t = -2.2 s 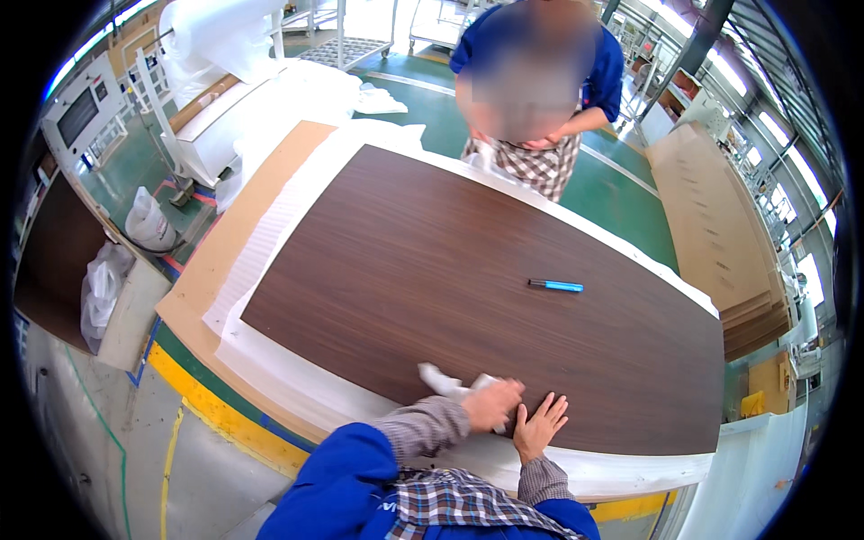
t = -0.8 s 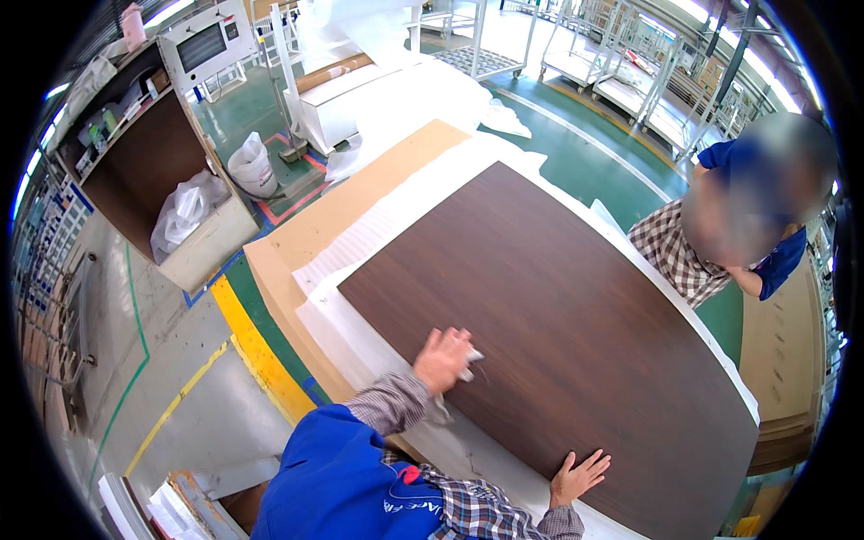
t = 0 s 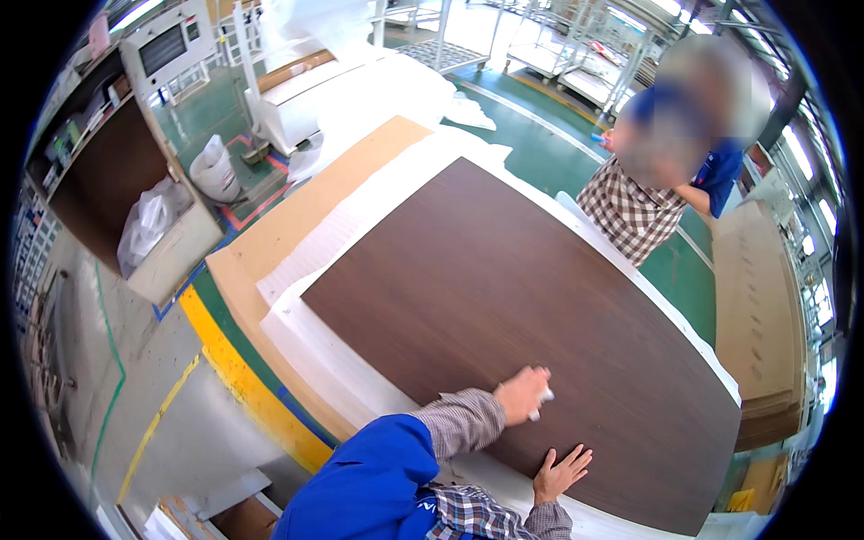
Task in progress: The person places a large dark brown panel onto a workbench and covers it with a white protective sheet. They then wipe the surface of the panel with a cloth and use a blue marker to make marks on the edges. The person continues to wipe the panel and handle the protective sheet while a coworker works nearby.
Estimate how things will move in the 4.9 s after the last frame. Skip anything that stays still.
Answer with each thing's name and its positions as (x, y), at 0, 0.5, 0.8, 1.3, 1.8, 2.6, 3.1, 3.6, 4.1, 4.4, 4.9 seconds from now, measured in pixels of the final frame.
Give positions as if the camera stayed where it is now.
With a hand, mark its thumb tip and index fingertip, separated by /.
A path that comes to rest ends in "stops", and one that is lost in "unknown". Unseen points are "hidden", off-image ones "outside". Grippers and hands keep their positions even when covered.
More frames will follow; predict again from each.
white wiping cloth: (540, 400) (303, 308) (230, 318) (320, 290) (441, 368) (550, 417) (660, 509) (527, 375) (633, 468) (670, 500) (480, 296)
left hand: (536, 407)/(538, 390) (297, 300)/(305, 296) (216, 306)/(216, 309) (334, 295)/(327, 283) (475, 404)/(475, 378) (488, 385)/(480, 360) unknown
right hand: (552, 452)/(583, 447) (561, 454)/(589, 448) (565, 453)/(594, 445) (568, 451)/(600, 444) (567, 451)/(600, 444) (531, 426)/(552, 407) (669, 511)/(674, 505) (489, 372)/(501, 348) outside/(637, 539) (678, 499)/(680, 493) (446, 306)/(447, 282)

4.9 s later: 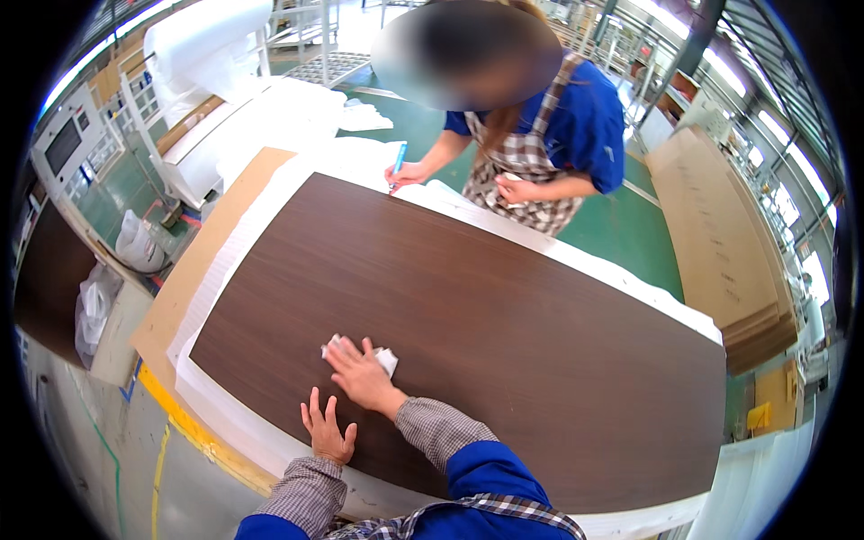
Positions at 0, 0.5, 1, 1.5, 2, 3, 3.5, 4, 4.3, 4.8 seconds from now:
white wiping cloth: (370, 358) (586, 373) (543, 450) (257, 375) (447, 452) (573, 472) (590, 448) (606, 421) (485, 404) (469, 391)
left hand: (354, 424)/(331, 399) (325, 405)/(307, 381) (292, 408)/(273, 380) (220, 354)/(207, 332) (251, 352)/(243, 328) (420, 410)/(408, 387) (454, 437)/(431, 419) (442, 422)/(419, 405) (432, 420)/(413, 402) (429, 413)/(411, 396)
right hand: (336, 378)/(330, 353) (566, 349)/(582, 341) (521, 413)/(544, 402) (221, 376)/(221, 348) (404, 431)/(432, 414) (537, 466)/(562, 445) (682, 517)/(682, 518) (623, 404)/(623, 401) (464, 432)/(465, 413) (681, 438)/(680, 436)

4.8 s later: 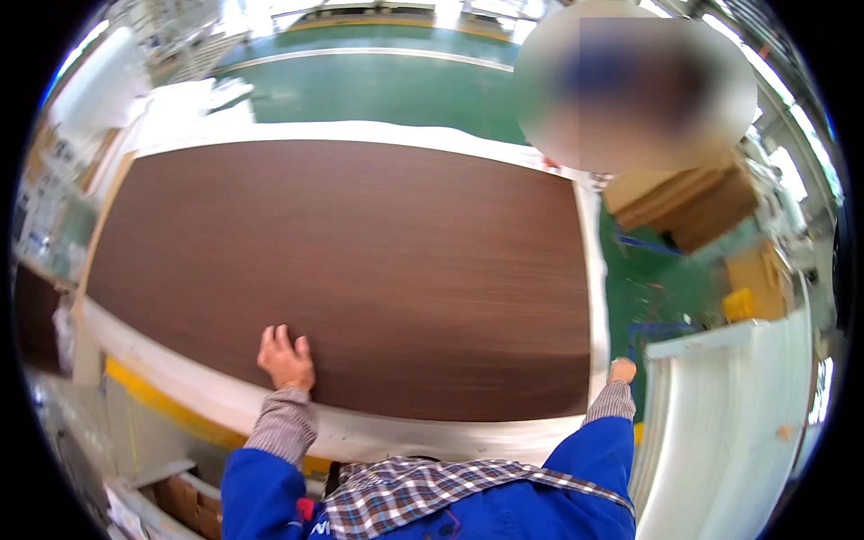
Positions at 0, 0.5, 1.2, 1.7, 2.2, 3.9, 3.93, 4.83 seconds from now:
white wiping cloth: (325, 314) (311, 304) (633, 317) (463, 278) hidden (529, 417) (536, 413) (317, 406)
left hand: (301, 342)/(280, 328) (283, 330)/(268, 319) (331, 358)/(313, 349) (394, 394)/(378, 387) (453, 392)/(438, 388) (463, 531)/(453, 528) (458, 534)/(449, 531) (367, 531)/(369, 530)
right hand: (618, 339)/(618, 336) (310, 329)/(299, 316) (634, 318)/(635, 312) (463, 303)/(461, 287) (624, 291)/(625, 282) (495, 444)/(508, 415) (510, 434)/(527, 407) (322, 432)/(315, 417)

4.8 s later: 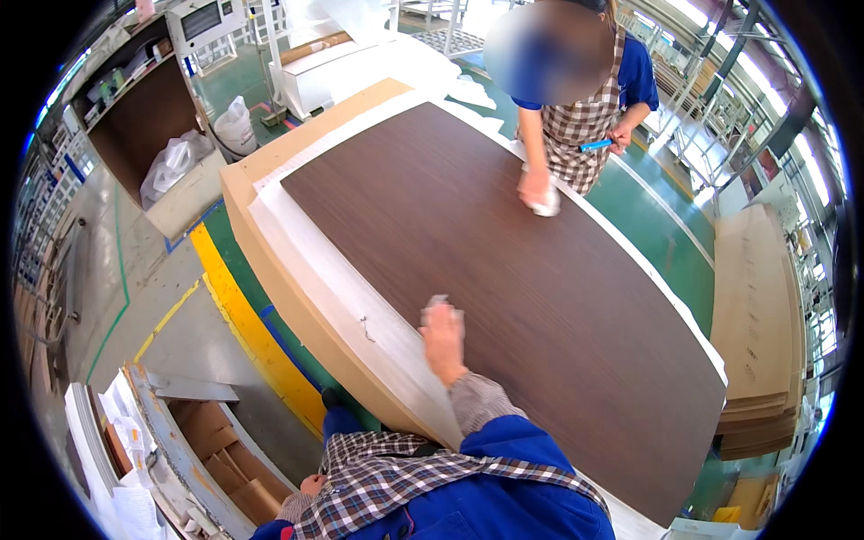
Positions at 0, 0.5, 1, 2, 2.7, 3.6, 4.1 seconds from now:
white wiping cloth: (440, 308) (520, 307) (362, 261) hidden outside hidden hidden
left hand: (325, 473)/(324, 475) (287, 424)/(288, 427) (267, 385)/(269, 390) (359, 382)/(363, 373) (469, 511)/(467, 502) outside outside
right hand: (421, 334)/(431, 315) (506, 313)/(510, 302) (371, 285)/(366, 271) (376, 428)/(375, 417) outside outside outside

